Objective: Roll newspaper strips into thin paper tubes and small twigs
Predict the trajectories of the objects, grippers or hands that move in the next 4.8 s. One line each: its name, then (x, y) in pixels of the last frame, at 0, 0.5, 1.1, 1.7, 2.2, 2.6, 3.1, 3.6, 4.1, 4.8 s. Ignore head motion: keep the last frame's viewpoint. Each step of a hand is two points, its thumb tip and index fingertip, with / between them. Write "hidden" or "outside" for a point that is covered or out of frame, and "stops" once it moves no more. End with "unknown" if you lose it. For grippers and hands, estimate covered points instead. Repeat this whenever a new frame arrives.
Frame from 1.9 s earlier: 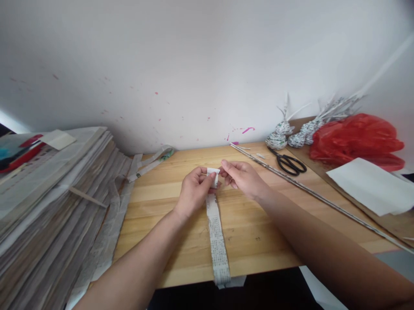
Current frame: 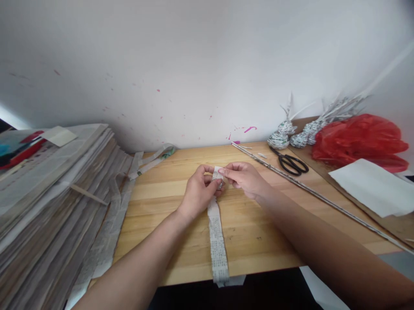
left hand: (224, 179)/(217, 173) (224, 176)/(221, 179) (224, 176)/(221, 180) (221, 175)/(224, 182) unknown

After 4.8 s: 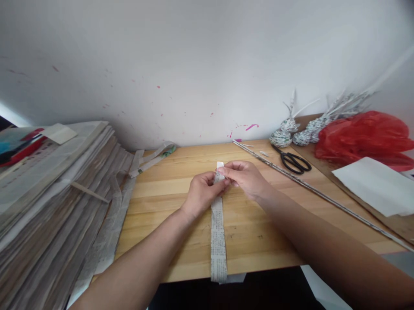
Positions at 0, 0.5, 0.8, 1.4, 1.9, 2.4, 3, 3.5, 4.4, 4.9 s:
right hand: (218, 169)/(220, 174) (217, 169)/(220, 174) (218, 170)/(223, 175) (219, 170)/(220, 175) (220, 168)/(220, 172) (225, 162)/(215, 164) (218, 172)/(220, 177) (221, 167)/(218, 171) (222, 167)/(224, 176) (218, 170)/(226, 175)

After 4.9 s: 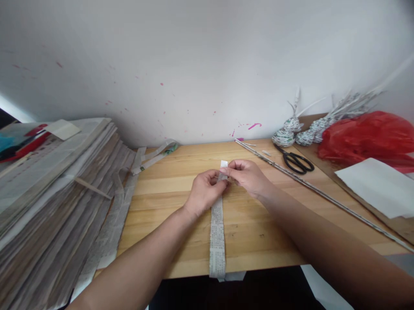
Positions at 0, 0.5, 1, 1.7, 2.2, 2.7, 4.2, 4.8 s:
long printed newspaper strip: (217, 220) (217, 221) (218, 221) (221, 221) (221, 221) (220, 221) (230, 222) (223, 221)
left hand: (229, 181)/(230, 181) (230, 176)/(228, 183) (233, 180)/(230, 180) (233, 178)/(232, 182) (234, 179)/(232, 184) (234, 182)/(229, 186) (235, 179)/(237, 187) (234, 179)/(238, 190)
right hand: (220, 168)/(228, 174) (221, 172)/(221, 175) (221, 171)/(227, 175) (223, 172)/(223, 179) (220, 171)/(226, 175) (220, 170)/(229, 174) (224, 170)/(222, 177) (224, 162)/(221, 169)

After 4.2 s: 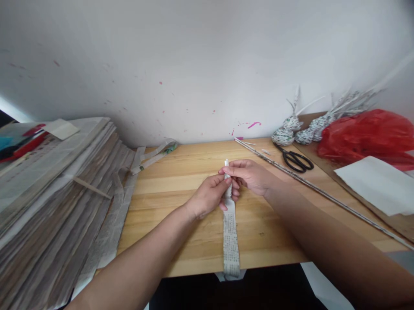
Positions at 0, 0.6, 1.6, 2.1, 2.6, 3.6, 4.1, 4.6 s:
left hand: (235, 178)/(237, 186) (234, 177)/(238, 189) (231, 173)/(236, 183) (241, 187)/(242, 190) (239, 185)/(240, 184) (236, 182)/(239, 189) (242, 190)/(244, 192) (244, 199)/(244, 195)
right hand: (224, 169)/(222, 176) (224, 161)/(221, 168) (222, 170)/(223, 175) (225, 163)/(226, 169) (222, 167)/(225, 171) (222, 169)/(217, 173) (229, 157)/(227, 167) (230, 156)/(227, 167)

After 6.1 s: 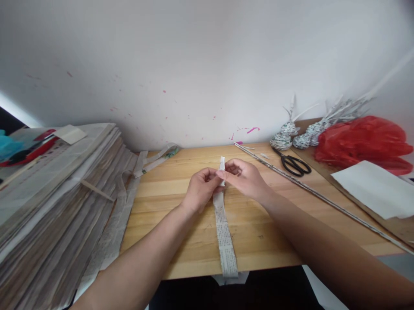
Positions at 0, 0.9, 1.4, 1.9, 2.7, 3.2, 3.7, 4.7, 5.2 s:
left hand: (226, 174)/(222, 177) (229, 177)/(225, 180) (230, 179)/(227, 182) (230, 180)/(227, 185) (226, 173)/(223, 178) (227, 174)/(223, 179) (231, 176)/(228, 183) (233, 180)/(229, 183) (234, 183)/(233, 185)
right hand: (220, 172)/(222, 170) (226, 164)/(228, 177) (224, 167)/(224, 174) (223, 169)/(227, 175) unknown

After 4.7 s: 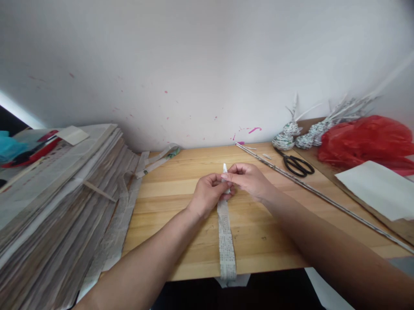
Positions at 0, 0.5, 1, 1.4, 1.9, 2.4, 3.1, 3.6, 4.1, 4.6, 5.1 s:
left hand: (235, 181)/(232, 184) (237, 183)/(235, 185) (234, 181)/(234, 185) (238, 186)/(235, 187) (240, 191)/(237, 188) (236, 183)/(239, 187) (238, 185)/(240, 189) (244, 194)/(241, 190) (240, 188)/(240, 192) (245, 194)/(243, 195) (242, 191)/(242, 196)
right hand: (223, 175)/(228, 178) (225, 177)/(227, 183) (222, 176)/(228, 179) (225, 174)/(228, 179) (224, 174)/(228, 178) (224, 174)/(228, 181) (225, 172)/(230, 178) (226, 169)/(227, 175) (227, 167)/(227, 175) stops

